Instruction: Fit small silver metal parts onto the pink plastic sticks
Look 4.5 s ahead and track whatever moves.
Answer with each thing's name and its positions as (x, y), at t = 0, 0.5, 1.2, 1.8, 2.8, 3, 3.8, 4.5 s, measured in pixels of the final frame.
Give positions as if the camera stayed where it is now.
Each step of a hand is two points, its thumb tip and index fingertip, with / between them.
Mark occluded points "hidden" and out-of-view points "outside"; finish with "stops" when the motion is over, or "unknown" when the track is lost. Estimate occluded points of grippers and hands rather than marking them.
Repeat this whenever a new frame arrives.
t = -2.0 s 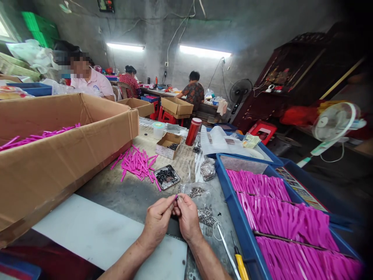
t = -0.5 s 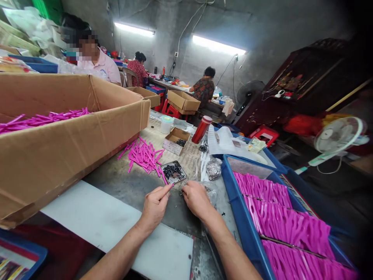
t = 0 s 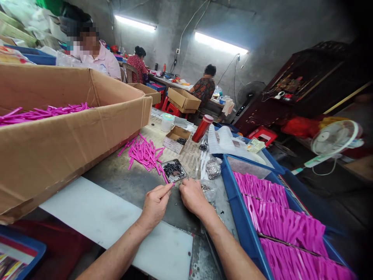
right hand: (182, 189)/(182, 194) (178, 198)/(177, 200) (178, 194)/(176, 198) (177, 196)/(174, 200) (177, 194)/(174, 197) (178, 194)/(174, 197) (178, 189)/(178, 191) (178, 187)/(176, 190)

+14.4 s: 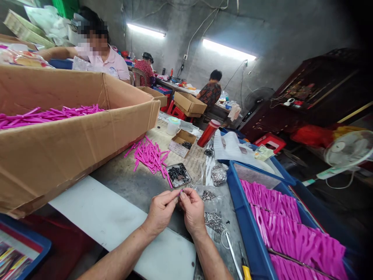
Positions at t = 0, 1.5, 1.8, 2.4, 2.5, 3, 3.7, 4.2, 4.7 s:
right hand: (182, 193)/(181, 193) (186, 192)/(182, 192) (182, 193)/(182, 193) (184, 193)/(182, 193) (187, 192)/(186, 193) (210, 190)/(207, 195) (205, 194)/(203, 196) stops

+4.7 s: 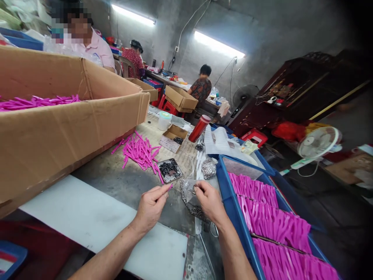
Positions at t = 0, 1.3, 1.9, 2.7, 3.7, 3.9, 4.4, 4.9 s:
right hand: (196, 187)/(193, 192) (180, 209)/(176, 212) (179, 204)/(178, 210) (177, 194)/(178, 196) (177, 190)/(174, 194) stops

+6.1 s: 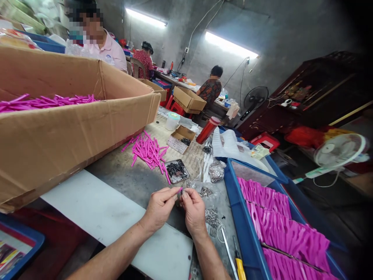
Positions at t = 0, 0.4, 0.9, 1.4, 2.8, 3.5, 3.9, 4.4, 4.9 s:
right hand: (184, 193)/(182, 194) (186, 205)/(184, 210) (210, 190)/(206, 193) (201, 192)/(198, 193) (189, 216)/(186, 221) (189, 214)/(185, 217) (188, 215)/(184, 218) (189, 214)/(185, 216) (188, 218)/(184, 220)

